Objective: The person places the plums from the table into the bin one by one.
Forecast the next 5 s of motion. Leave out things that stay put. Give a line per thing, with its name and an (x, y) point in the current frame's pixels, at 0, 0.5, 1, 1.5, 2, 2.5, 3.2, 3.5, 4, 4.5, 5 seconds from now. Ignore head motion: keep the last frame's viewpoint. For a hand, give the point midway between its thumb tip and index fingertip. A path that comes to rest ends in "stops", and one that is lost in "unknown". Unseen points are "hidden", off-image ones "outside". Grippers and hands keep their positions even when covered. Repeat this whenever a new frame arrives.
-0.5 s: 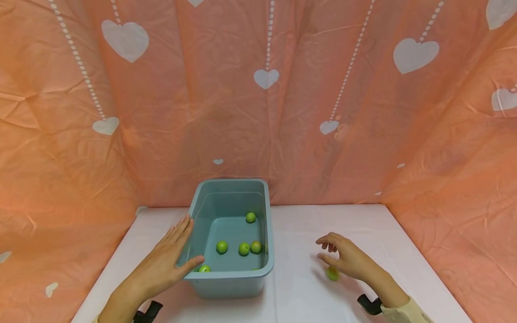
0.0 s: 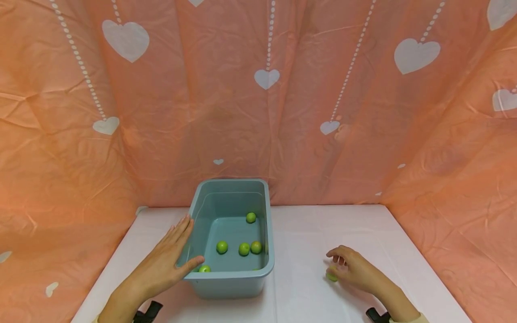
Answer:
green plum: (332, 275) (333, 272) (333, 272) (323, 262) (314, 252) (304, 242) (290, 230) (283, 226) (272, 222) (260, 219) (250, 219)
right hand: (323, 265) (324, 272) (328, 273) (319, 264) (311, 255) (301, 245) (287, 233) (280, 230) (269, 225) (256, 222) (246, 222)

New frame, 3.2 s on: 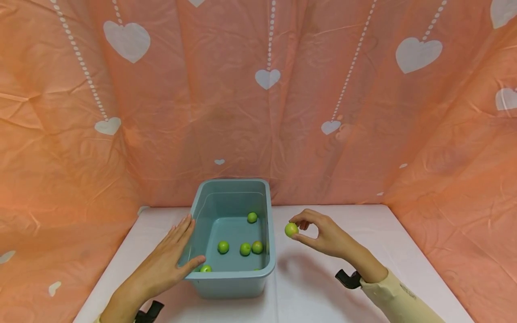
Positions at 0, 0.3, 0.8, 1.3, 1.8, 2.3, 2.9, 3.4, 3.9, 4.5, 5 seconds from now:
green plum: (291, 230) (284, 226) (273, 222) (261, 219) (251, 218) (241, 220) (231, 223) (227, 228) (227, 229) stops
right hand: (288, 233) (281, 230) (270, 225) (257, 222) (247, 222) (237, 224) (226, 225) (223, 230) (222, 231) (223, 235) (223, 235)

